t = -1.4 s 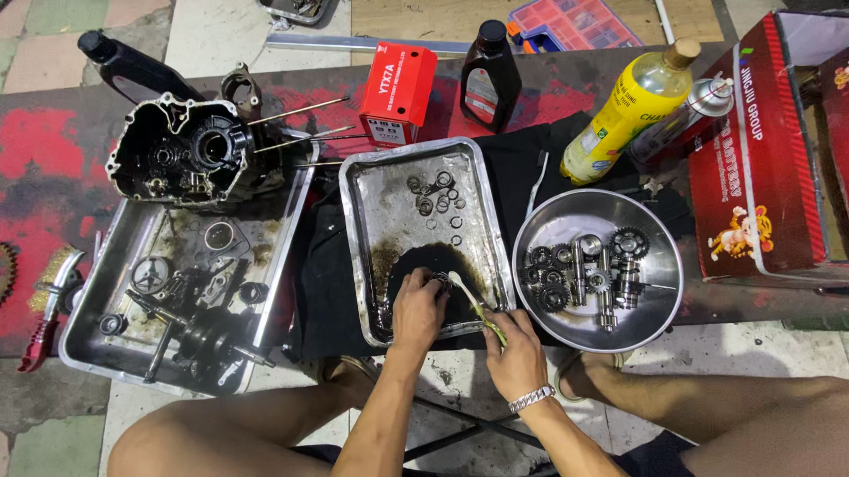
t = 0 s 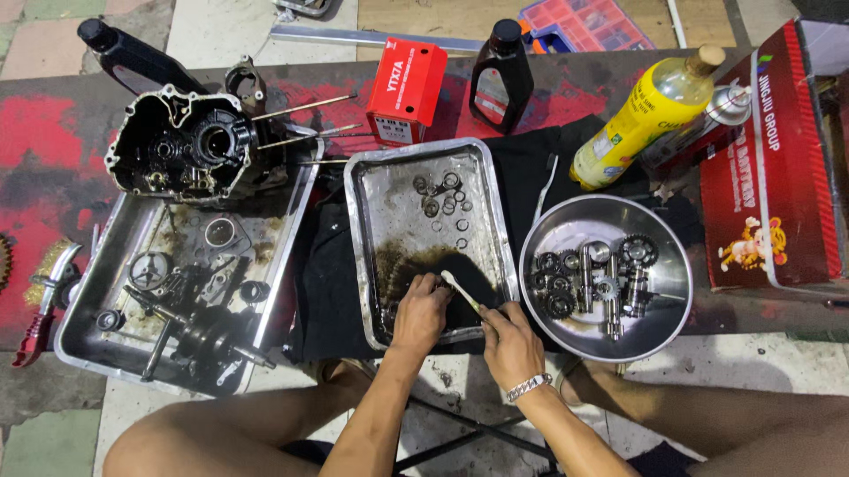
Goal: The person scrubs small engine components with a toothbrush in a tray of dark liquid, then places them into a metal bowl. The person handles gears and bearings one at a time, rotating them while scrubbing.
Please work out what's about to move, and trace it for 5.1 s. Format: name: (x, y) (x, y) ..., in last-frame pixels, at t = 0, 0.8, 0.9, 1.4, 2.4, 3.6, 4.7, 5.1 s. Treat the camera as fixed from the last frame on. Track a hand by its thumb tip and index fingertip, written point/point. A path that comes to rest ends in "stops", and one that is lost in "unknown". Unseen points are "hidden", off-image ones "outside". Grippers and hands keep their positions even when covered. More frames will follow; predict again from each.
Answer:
yellow-green toothbrush with white head: (475, 305) (503, 316) (499, 315) (496, 317) (477, 311) (492, 315) (473, 304) (479, 307)
right hand: (487, 324)/(481, 309) (513, 337)/(512, 320) (509, 338)/(510, 322) (505, 337)/(506, 323) (490, 332)/(485, 315) (503, 335)/(502, 321) (487, 325)/(483, 309) (492, 330)/(486, 312)

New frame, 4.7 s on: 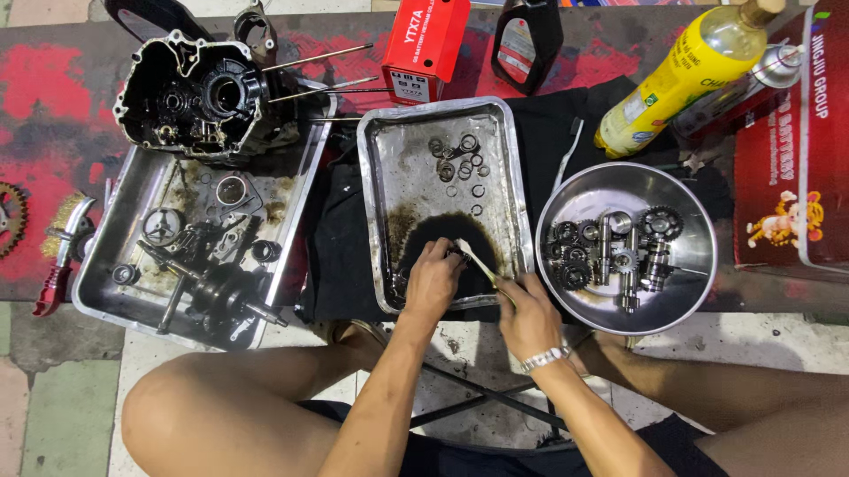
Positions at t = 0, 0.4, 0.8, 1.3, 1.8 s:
yellow-green toothbrush with white head: (490, 274) (495, 278) (503, 290) (515, 278) (523, 287)
small steel ball bearing: (454, 253) (455, 252) (457, 252) (469, 242) (465, 237)
left hand: (460, 266)/(459, 260) (460, 266)/(459, 259) (459, 266)/(458, 259) (453, 246)/(460, 242) (445, 245)/(456, 239)
right hand: (502, 295)/(499, 280) (508, 301)/(502, 283) (515, 313)/(510, 298) (520, 301)/(523, 284) (522, 300)/(527, 283)

